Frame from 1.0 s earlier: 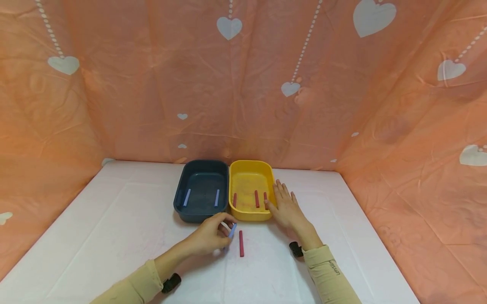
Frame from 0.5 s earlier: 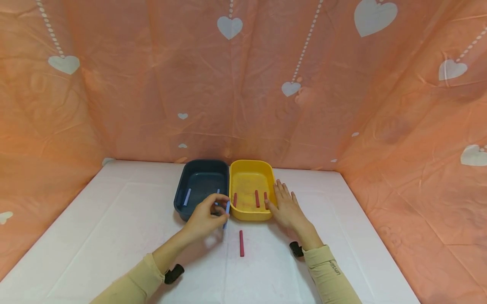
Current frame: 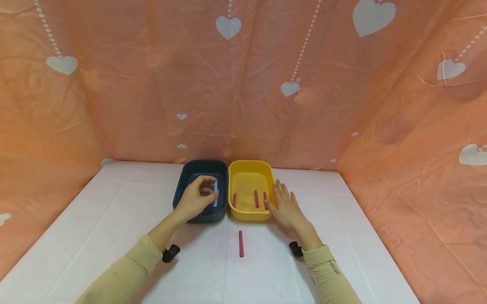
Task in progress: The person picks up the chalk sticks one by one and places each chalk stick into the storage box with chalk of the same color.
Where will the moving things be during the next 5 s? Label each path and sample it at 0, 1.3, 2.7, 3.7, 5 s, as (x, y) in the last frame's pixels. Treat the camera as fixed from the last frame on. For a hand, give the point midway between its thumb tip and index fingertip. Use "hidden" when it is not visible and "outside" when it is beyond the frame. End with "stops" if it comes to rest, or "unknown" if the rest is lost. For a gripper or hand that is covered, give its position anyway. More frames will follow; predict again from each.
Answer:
blue chalk stick: (215, 189) (207, 195) stops
left hand: (213, 188) (206, 190) (208, 187) (228, 199) (240, 243)

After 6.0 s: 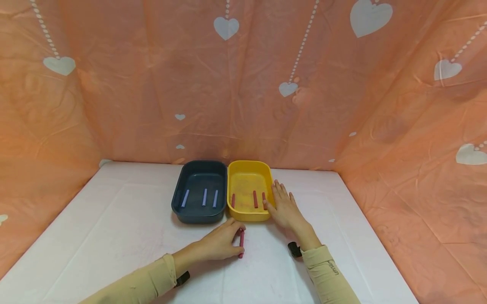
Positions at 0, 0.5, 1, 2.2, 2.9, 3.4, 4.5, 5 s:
red chalk stick: (242, 243) (245, 244) (247, 244) (246, 209) (247, 193) (250, 198) (248, 202) (248, 202)
left hand: (241, 242) (246, 242) (247, 242) (245, 203) (246, 186) (249, 189) (246, 194) (247, 194)

